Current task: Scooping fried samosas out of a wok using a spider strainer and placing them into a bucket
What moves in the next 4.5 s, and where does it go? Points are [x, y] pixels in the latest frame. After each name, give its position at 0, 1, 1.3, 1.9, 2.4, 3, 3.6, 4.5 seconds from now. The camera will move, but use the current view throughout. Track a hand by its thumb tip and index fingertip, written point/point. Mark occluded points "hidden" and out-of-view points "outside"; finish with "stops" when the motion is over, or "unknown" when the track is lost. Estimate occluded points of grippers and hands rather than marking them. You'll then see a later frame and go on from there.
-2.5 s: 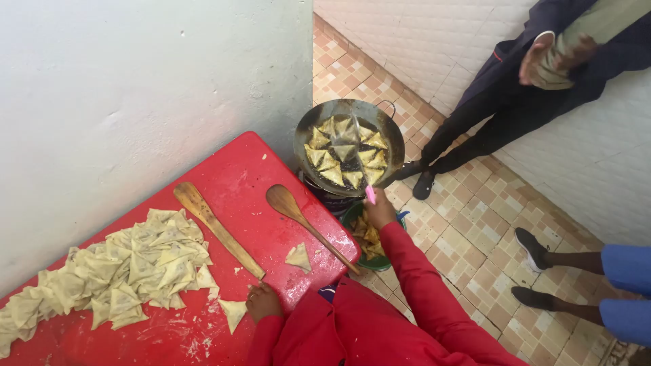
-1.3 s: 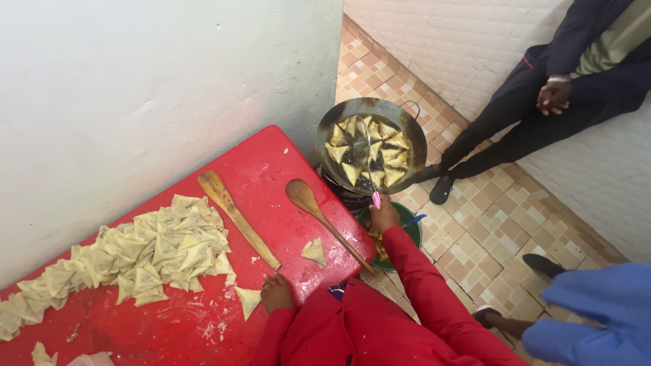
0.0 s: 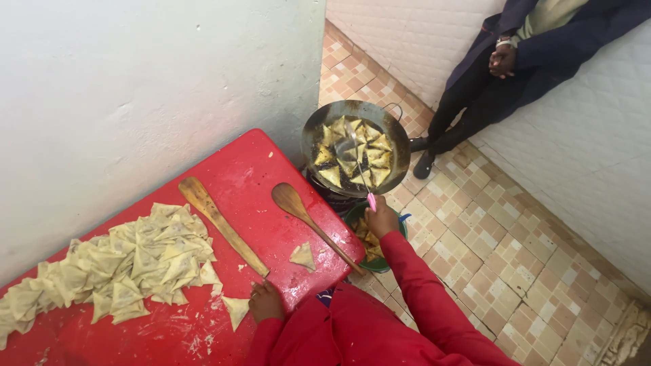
spider strainer with pink handle: [359, 165] [351, 154] [360, 147] [362, 148] [366, 150] [353, 133] [381, 157] [375, 154]
right hand: [368, 208]/[374, 197] [361, 195]/[366, 184] [367, 194]/[372, 181] [367, 188]/[375, 183] [364, 185]/[364, 183] [357, 176]/[359, 170] [389, 198]/[392, 187] [376, 192]/[382, 184]

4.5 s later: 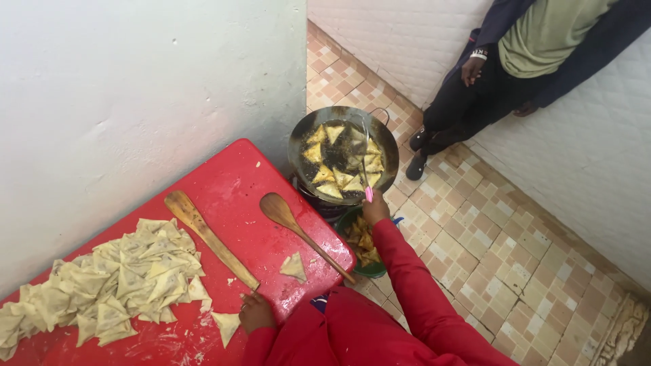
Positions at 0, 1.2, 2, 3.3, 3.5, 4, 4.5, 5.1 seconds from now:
spider strainer with pink handle: [363, 161] [357, 157] [359, 159] [375, 153] [375, 151] [365, 146] [359, 161] [370, 156]
right hand: [365, 198]/[371, 190] [365, 188]/[366, 183] [371, 197]/[370, 188] [376, 189]/[381, 183] [378, 185]/[381, 176] [372, 189]/[377, 176] [369, 202]/[368, 191] [370, 193]/[378, 184]

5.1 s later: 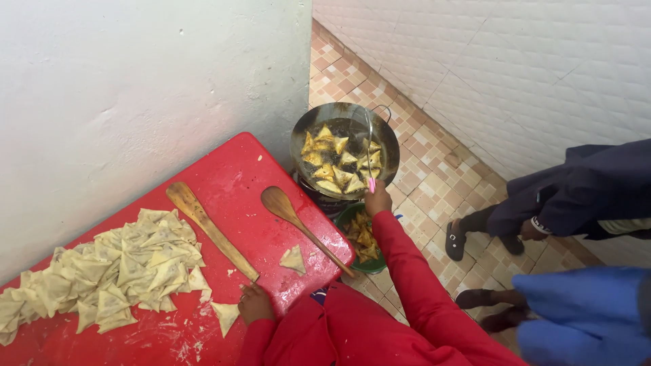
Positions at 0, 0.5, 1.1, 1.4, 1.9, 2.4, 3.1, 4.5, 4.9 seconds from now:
spider strainer with pink handle: [368, 153] [362, 152] [351, 152] [353, 152] [374, 165] [373, 170] [380, 159] [374, 157] [370, 168]
right hand: [368, 189]/[376, 180] [367, 189]/[371, 175] [371, 193]/[373, 177] [367, 196]/[368, 180] [384, 203]/[386, 190] [377, 212]/[382, 201] [382, 200]/[387, 189] [396, 200]/[396, 183] [385, 215]/[389, 200]

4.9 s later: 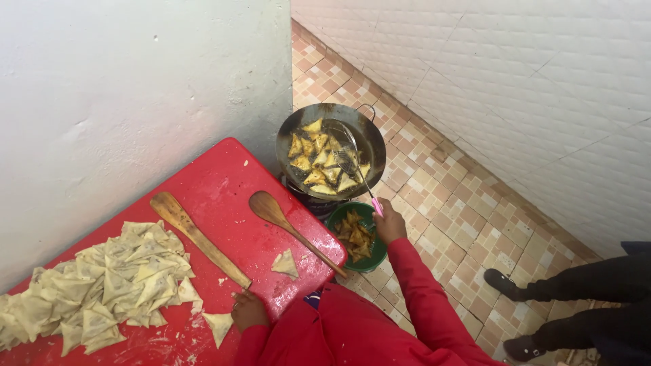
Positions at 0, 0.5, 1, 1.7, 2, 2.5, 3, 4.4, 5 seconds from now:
spider strainer with pink handle: [358, 168] [378, 162] [356, 173] [365, 169] [364, 168] [352, 171] [371, 171] [378, 169] [379, 165]
right hand: [375, 214]/[378, 198] [385, 203]/[391, 191] [368, 216]/[369, 204] [376, 204]/[376, 196] [375, 206]/[377, 197] [370, 213]/[371, 200] [385, 217]/[389, 202] [380, 206]/[387, 195] [386, 203]/[390, 193]

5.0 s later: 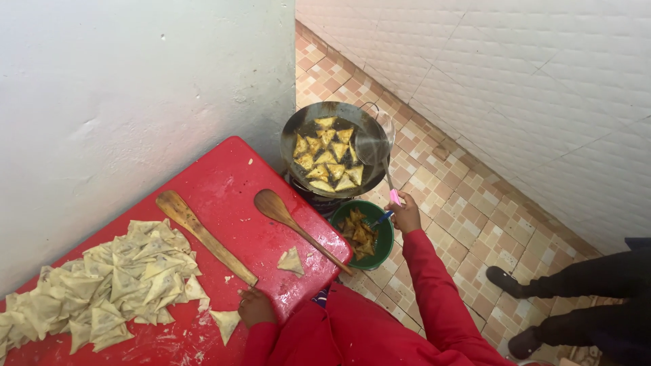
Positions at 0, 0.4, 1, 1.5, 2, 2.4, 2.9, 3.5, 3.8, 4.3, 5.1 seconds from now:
spider strainer with pink handle: [384, 163] [382, 164] [369, 157] [377, 176] [370, 178] [378, 171] [378, 161] [362, 172] [362, 173] [359, 179] [372, 175]
right hand: [391, 201]/[394, 190] [385, 204]/[390, 192] [382, 199]/[384, 187] [383, 210]/[385, 202] [386, 217]/[386, 209] [385, 210]/[389, 199] [390, 203]/[395, 188] [380, 215]/[380, 202] [376, 219]/[379, 205] [379, 223]/[380, 209] [407, 211]/[403, 194]

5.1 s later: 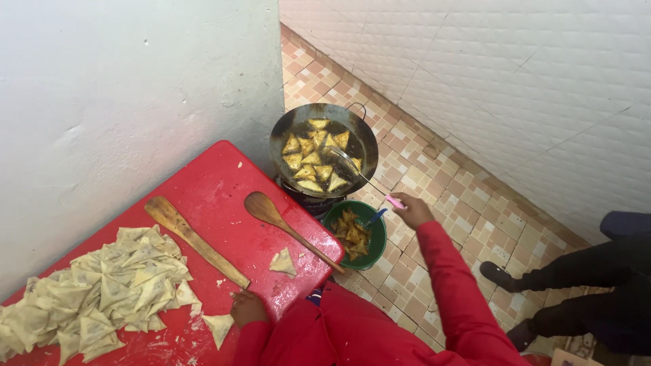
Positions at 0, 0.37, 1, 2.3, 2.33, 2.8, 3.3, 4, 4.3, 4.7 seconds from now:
spider strainer with pink handle: [359, 175] [369, 166] [363, 165] [367, 166] [367, 167] [374, 164] [364, 169] [334, 175] [337, 173] [340, 174]
right hand: [395, 209]/[391, 193] [416, 204]/[409, 187] [413, 184]/[402, 175] [418, 182]/[405, 170] [417, 181]/[404, 170] [429, 180]/[416, 169] [411, 194]/[403, 182] [369, 212]/[361, 196] [369, 211]/[364, 195] [373, 210]/[367, 194]

